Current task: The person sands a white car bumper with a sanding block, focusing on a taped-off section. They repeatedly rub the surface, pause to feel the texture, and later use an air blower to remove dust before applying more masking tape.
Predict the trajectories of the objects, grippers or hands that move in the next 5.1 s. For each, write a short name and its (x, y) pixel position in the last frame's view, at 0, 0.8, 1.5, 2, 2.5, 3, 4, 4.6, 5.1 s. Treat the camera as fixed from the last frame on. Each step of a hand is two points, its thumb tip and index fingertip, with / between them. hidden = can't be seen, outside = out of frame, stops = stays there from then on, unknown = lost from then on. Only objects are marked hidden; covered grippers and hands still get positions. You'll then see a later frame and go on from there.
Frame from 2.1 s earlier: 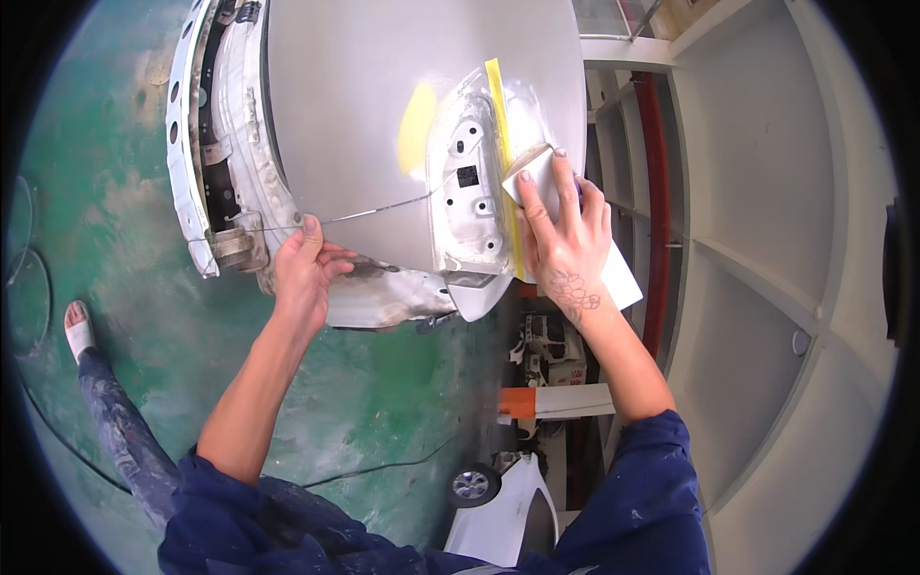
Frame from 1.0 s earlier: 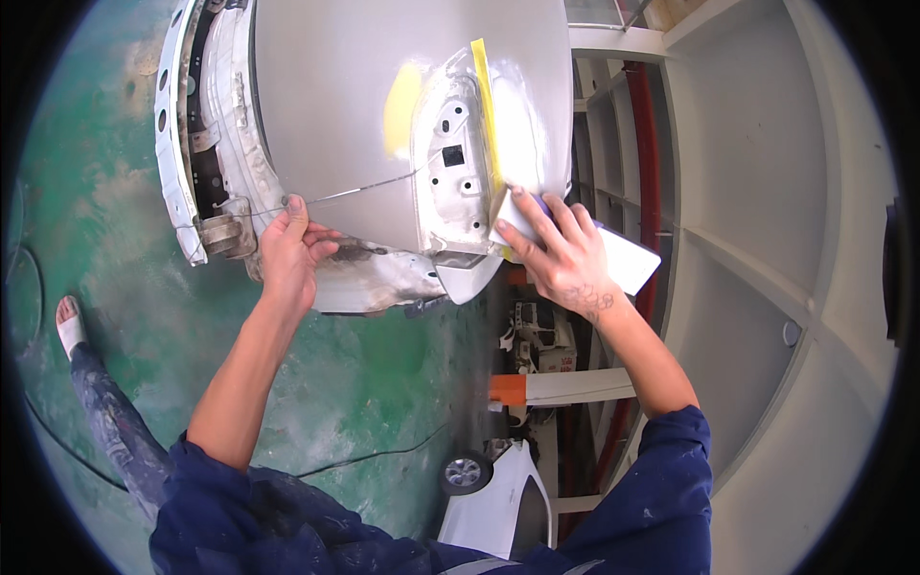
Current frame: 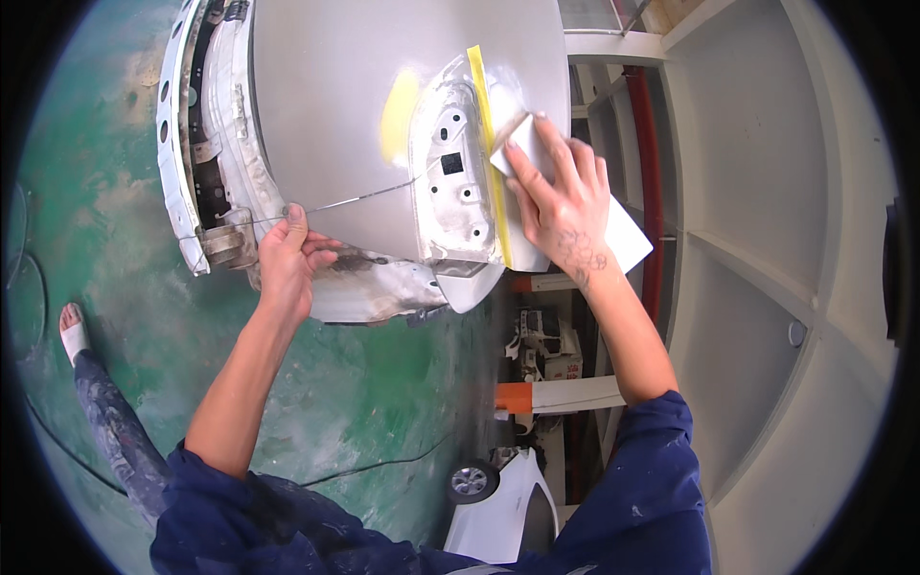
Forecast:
long white sanding block with purple sandpaper: (571, 194) (557, 179) (555, 252) (531, 177) (529, 219) (537, 234) (553, 209) (551, 167) (543, 180)
right hand: (523, 192)/(514, 154) (505, 168)/(500, 123) (527, 221)/(541, 185) (507, 118)/(528, 81) (513, 167)/(541, 131) (508, 182)/(527, 143) (526, 165)/(538, 120) (509, 125)/(503, 83) (498, 144)/(493, 100)

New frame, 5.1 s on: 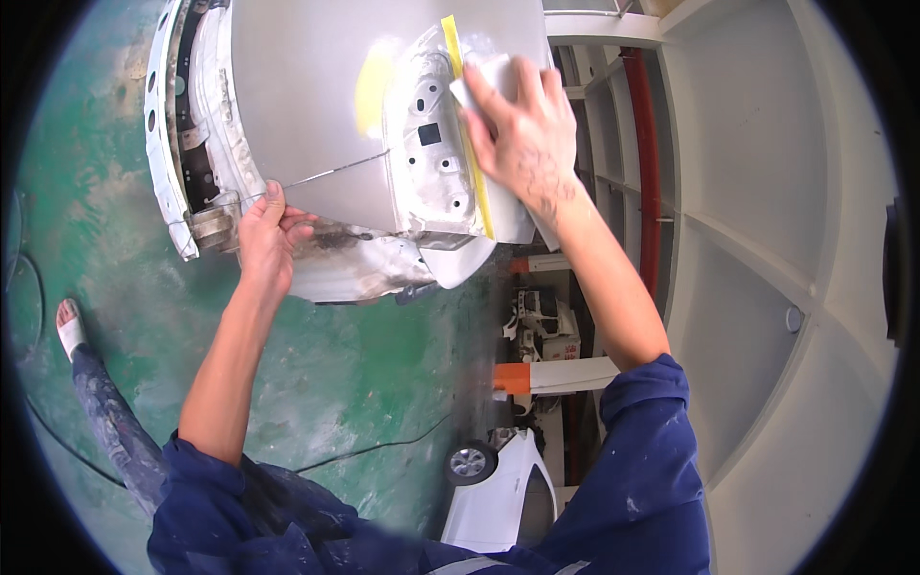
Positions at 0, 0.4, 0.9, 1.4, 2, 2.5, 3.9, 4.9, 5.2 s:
long white sanding block with purple sandpaper: (523, 147) (523, 355) (403, 532) (336, 544) (200, 534) (108, 441) (49, 255) (394, 61) (468, 49)
left hand: (274, 181)/(293, 199) (255, 200)/(268, 204) (520, 96)/(498, 26) (471, 260)/(511, 226) (418, 185)/(475, 219) outside/(461, 53) (482, 154)/(516, 209) (428, 42)/(473, 109) outside/(491, 7)
right hand: (476, 111)/(469, 67) (479, 347)/(485, 321) (382, 513)/(392, 496) (323, 526)/(332, 514) (202, 476)/(216, 479) (147, 404)/(156, 420) (98, 297)/(115, 311) (429, 95)/(422, 162) (497, 77)/(481, 130)

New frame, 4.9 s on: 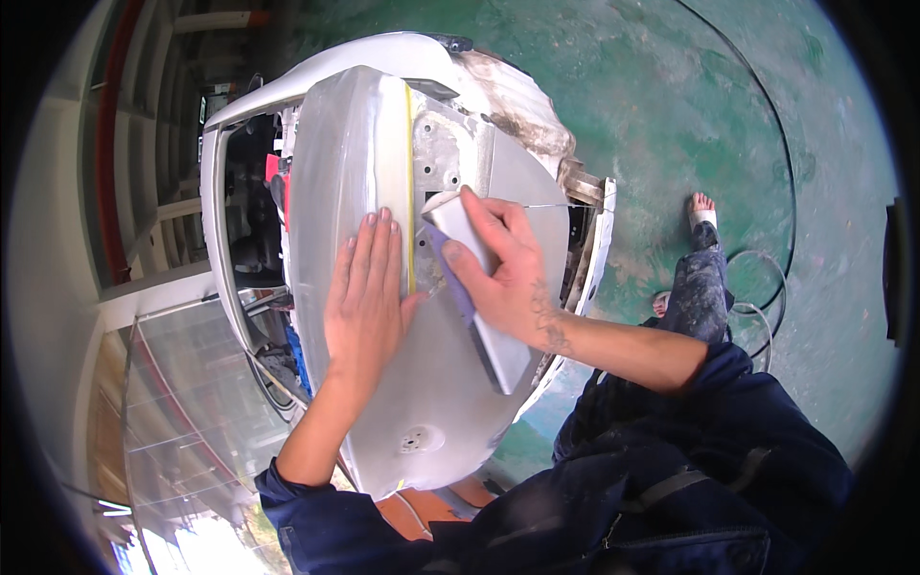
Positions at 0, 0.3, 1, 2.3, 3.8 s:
long white sanding block with purple sandpaper: (480, 290) (413, 295) (414, 224) (414, 207) (420, 165)
left hand: (418, 296)/(388, 228) (395, 377)/(355, 332) (398, 372)/(359, 327) (396, 374)/(356, 328) (400, 367)/(360, 317)
right hand: (450, 254)/(465, 194) (378, 264)/(398, 211) (384, 159)/(415, 126) (377, 146)/(409, 111) (383, 83)/(417, 69)

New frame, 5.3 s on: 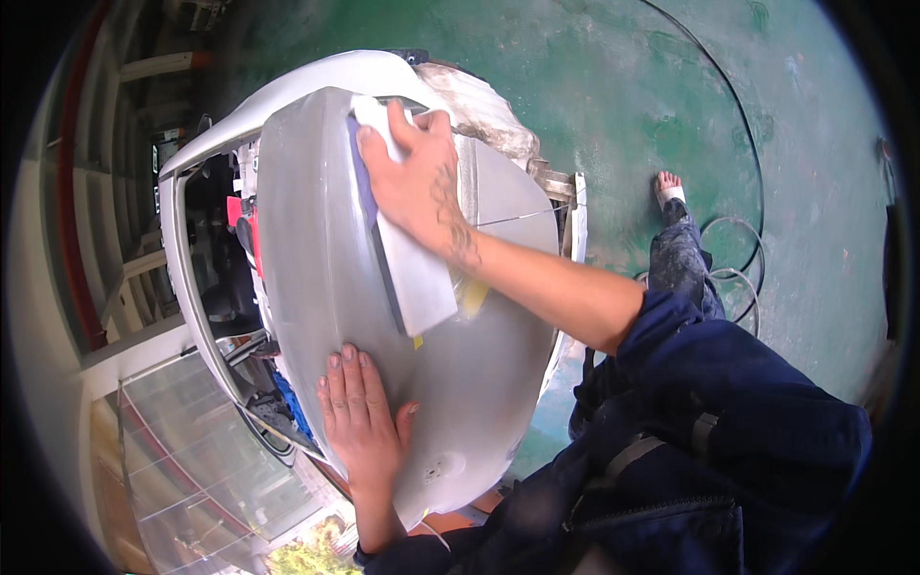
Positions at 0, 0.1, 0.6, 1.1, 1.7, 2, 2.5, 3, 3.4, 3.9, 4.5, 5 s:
long white sanding block with purple sandpaper: (407, 216) (419, 309) (402, 250) (399, 244) (384, 195) (600, 164) (786, 308) (770, 330) (756, 319) (746, 315) (736, 286) (451, 334)
grey car trunk lid with yellow tape: (400, 316) (400, 316) (400, 316) (400, 316) (400, 316) (398, 308) (408, 221) (419, 211) (412, 253) (417, 297) (419, 304) (412, 314)
left hand: (413, 404)/(360, 361) (407, 404)/(356, 363) (404, 405)/(349, 361) (406, 407)/(350, 363) (406, 405)/(351, 365) (409, 370)/(370, 318) (338, 54)/(328, 6) (380, 185)/(335, 87) (364, 102)/(309, 64) (395, 332)/(287, 256) (380, 275)/(288, 194) (396, 388)/(288, 344)
right hand: (366, 148)/(390, 122) (374, 235)/(394, 196) (355, 178)/(381, 143) (353, 181)/(383, 135) (350, 102)/(383, 91) (575, 91)/(572, 87) (768, 276)/(770, 275) (743, 304)/(744, 306) (742, 285)/(745, 298) (730, 283)/(732, 296) (726, 244)/(725, 243) (423, 327)/(433, 252)

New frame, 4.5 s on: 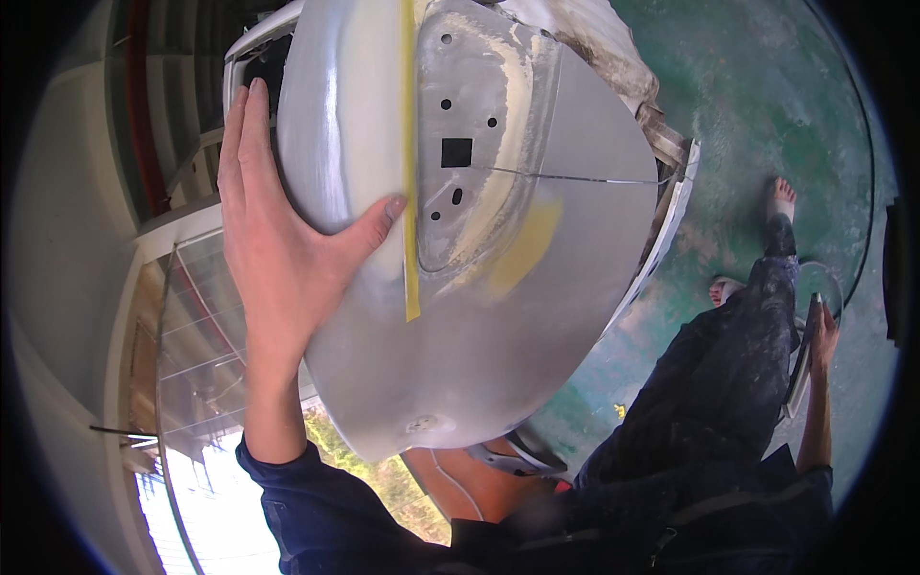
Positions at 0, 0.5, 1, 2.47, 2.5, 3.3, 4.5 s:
long white sanding block with purple sandpaper: (806, 356) (456, 318) (414, 349) (423, 228) (432, 197) (437, 150) (654, 273)
grey car trunk lid with yellow tape: (438, 252) (442, 246) (454, 242) (476, 224) stops
left hand: (389, 203)/(258, 85) (386, 342)/(266, 265) (378, 347)/(275, 276) (364, 392)/(291, 338) (362, 395)/(290, 340) (354, 397)/(296, 343) (442, 437)/(362, 417)
right hand: (819, 305)/(818, 301) (424, 293)/(465, 192) (382, 311)/(426, 232) (379, 149)/(462, 91) (385, 96)/(472, 49) (373, 38)/(455, 20) (568, 63)/(518, 105)

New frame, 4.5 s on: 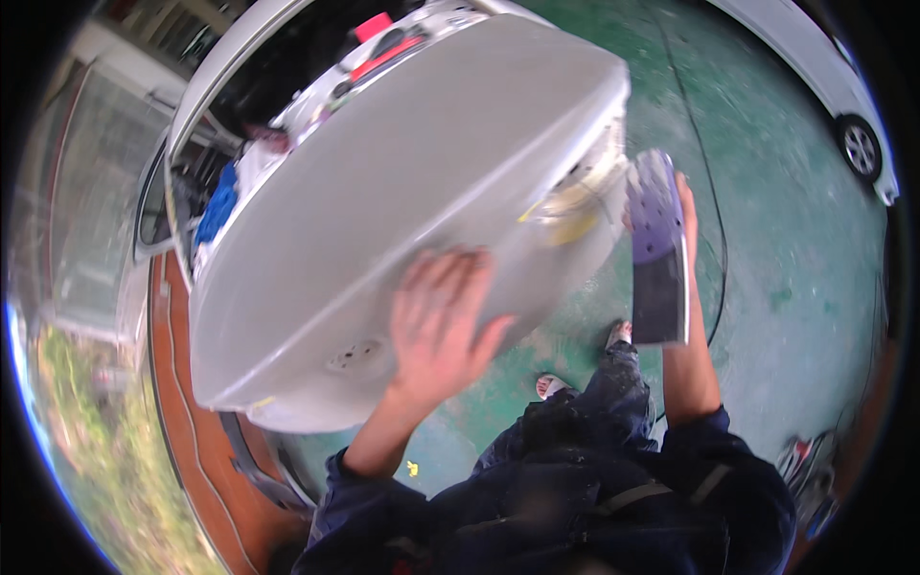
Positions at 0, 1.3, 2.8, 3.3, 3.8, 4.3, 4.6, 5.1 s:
long white sanding block with purple sandpaper: (658, 247) (289, 492) (216, 399) (228, 394) (218, 406) (231, 396) (225, 403) (235, 392)
grey car trunk lid with yellow tape: (410, 237) (410, 237) (395, 234) (397, 231) (383, 222) (384, 225) (376, 222) (372, 220)
left hand: (502, 317)/(480, 257) (282, 489)/(272, 451) (201, 369)/(209, 357) (197, 347)/(205, 353) (194, 346)/(203, 350) stops
right hand: (681, 176)/(646, 173) (285, 482)/(282, 460) (213, 391)/(235, 400) (226, 394)/(252, 398) (214, 400)/(234, 401) (229, 396)/(254, 396) (223, 395)/(243, 403) (234, 386)/(260, 396)

